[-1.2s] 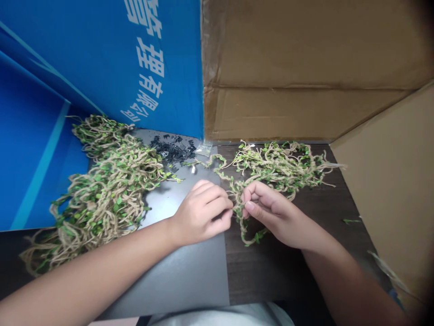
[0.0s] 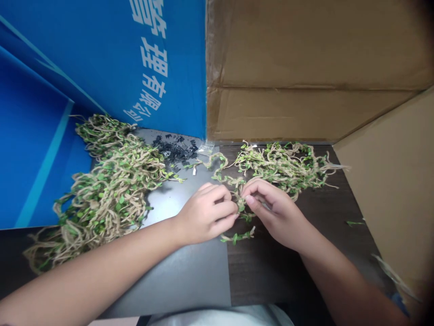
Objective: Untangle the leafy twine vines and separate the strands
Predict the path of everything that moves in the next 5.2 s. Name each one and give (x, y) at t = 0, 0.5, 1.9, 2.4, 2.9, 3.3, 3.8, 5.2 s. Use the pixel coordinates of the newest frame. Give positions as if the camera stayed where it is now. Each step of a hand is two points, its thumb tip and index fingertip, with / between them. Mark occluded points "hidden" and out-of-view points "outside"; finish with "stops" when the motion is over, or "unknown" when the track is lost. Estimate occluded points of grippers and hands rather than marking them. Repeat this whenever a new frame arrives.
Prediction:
left hand: (236, 213)/(233, 214) (232, 209)/(229, 212) (231, 208)/(223, 215) (211, 197)/(213, 201) (225, 198)/(221, 192) (231, 207)/(229, 206) (231, 209)/(228, 211) (227, 207)/(224, 211)
right hand: (245, 196)/(244, 203) (239, 212)/(247, 216) (276, 175)/(274, 183) (263, 190)/(259, 190) (253, 200)/(248, 198) (242, 208)/(238, 208) (239, 211)/(240, 214) (239, 211)/(237, 213)

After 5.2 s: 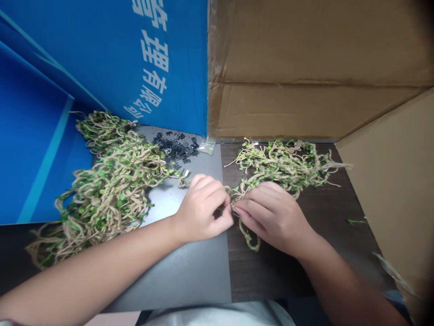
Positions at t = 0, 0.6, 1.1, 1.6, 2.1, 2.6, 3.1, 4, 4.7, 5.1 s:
left hand: (228, 205)/(225, 209) (227, 205)/(225, 210) (227, 203)/(225, 209) (228, 205)/(225, 209) (227, 204)/(225, 209) (227, 203)/(225, 208) (225, 201)/(224, 205) (223, 201)/(221, 207) (220, 195)/(219, 202) (221, 193)/(218, 201)
right hand: (240, 208)/(238, 210) (241, 208)/(240, 214) (238, 209)/(235, 208) (242, 208)/(242, 212) (239, 206)/(235, 208) (237, 212)/(238, 209) (246, 204)/(245, 211) (242, 212)/(246, 215) (244, 204)/(250, 204) (247, 202)/(246, 199)

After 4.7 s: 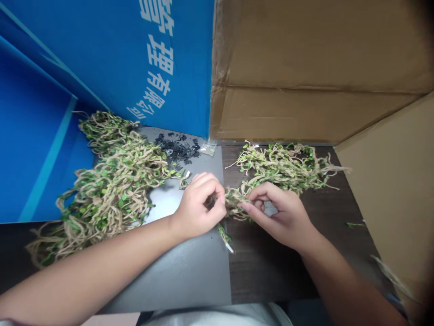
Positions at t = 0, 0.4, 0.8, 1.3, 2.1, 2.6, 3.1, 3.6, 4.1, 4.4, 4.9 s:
leafy twine vine: (235, 202) (235, 201) (238, 200) (237, 199) (246, 194) (241, 195) (239, 199) (241, 202) (238, 201) stops
left hand: (221, 196)/(220, 203) (222, 195)/(220, 202) (225, 193)/(223, 197) (233, 197)/(225, 199) (219, 191)/(218, 194) (225, 196)/(231, 186) (235, 206)/(235, 205) (237, 209)/(237, 206) (232, 207)/(231, 208) (232, 207)/(230, 209) (228, 205)/(227, 208)
right hand: (245, 206)/(251, 206) (248, 203)/(247, 200) (251, 200)/(250, 203) (247, 212)/(229, 192) (287, 177)/(285, 172) (253, 201)/(248, 189) (244, 206)/(242, 202) (246, 208)/(244, 212) (242, 211)/(241, 215) (242, 210)/(242, 216) (239, 210)/(235, 210)

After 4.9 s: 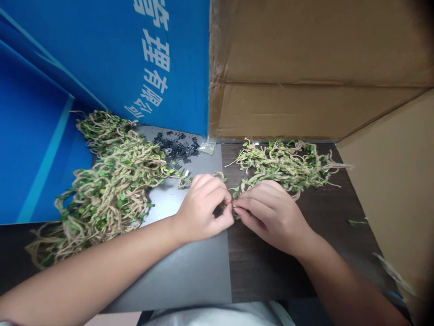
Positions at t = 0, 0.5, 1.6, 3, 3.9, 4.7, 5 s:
leafy twine vine: (235, 199) (235, 200) (236, 202) (237, 209) (233, 204) (236, 196) (237, 196)
left hand: (228, 204)/(227, 207) (226, 200)/(226, 202) (226, 198)/(224, 200) (231, 205)/(229, 207) (228, 197)/(225, 202) (236, 201)/(231, 200) (227, 194)/(228, 197)
right hand: (239, 209)/(235, 209) (242, 203)/(241, 207) (244, 200)/(243, 206) (248, 209)/(247, 212) (241, 212)/(234, 213) (239, 201)/(239, 205) (252, 195)/(254, 199)

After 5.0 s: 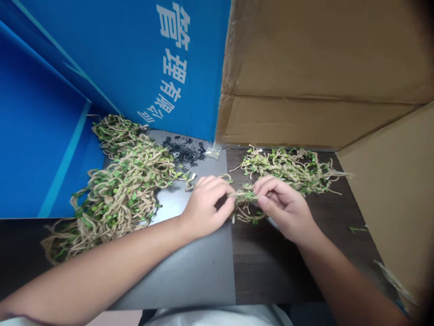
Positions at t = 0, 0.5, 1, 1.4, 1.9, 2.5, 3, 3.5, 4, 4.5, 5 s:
leafy twine vine: (243, 199) (239, 201) (245, 201) (244, 198) (246, 199) (245, 203) (243, 205) (241, 208) (242, 211) (242, 210) (240, 207)
left hand: (233, 197)/(233, 200) (222, 192)/(223, 199) (216, 188)/(227, 193) (213, 192)/(225, 205) (223, 197)/(214, 222) (241, 207)/(238, 203) (239, 206)/(237, 208) (237, 208)/(234, 212) (237, 208)/(234, 213) (234, 216)/(235, 219) (232, 206)/(233, 209)
right hand: (258, 198)/(259, 202) (249, 205)/(246, 201) (284, 204)/(279, 218) (267, 189)/(258, 184) (263, 188)/(264, 182) (250, 210)/(239, 194) (248, 208)/(243, 206) (247, 211)/(244, 212) (248, 213)/(248, 215) (251, 213)/(243, 219) (249, 212)/(246, 215)

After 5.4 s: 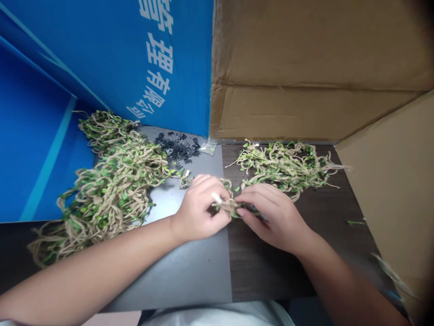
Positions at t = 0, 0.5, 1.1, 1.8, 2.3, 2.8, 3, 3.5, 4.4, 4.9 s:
leafy twine vine: (233, 203) (236, 204) (238, 200) (238, 201) (240, 202) (241, 198) (246, 199) (249, 187) (253, 213) (209, 179)
left hand: (228, 204)/(226, 207) (233, 202)/(228, 210) (236, 204)/(231, 206) (235, 202)/(225, 209) (233, 212)/(232, 211) (236, 216)/(230, 216) (244, 237)/(235, 230) (251, 274)/(255, 242) (220, 225)/(217, 225) unknown
right hand: (240, 209)/(238, 208) (247, 206)/(238, 208) (245, 207)/(241, 210) (247, 203)/(244, 206) (251, 199)/(248, 205) (252, 199)/(251, 205) (252, 202)/(251, 205) (275, 194)/(278, 202) (328, 207)/(319, 210) (266, 200)/(262, 187)

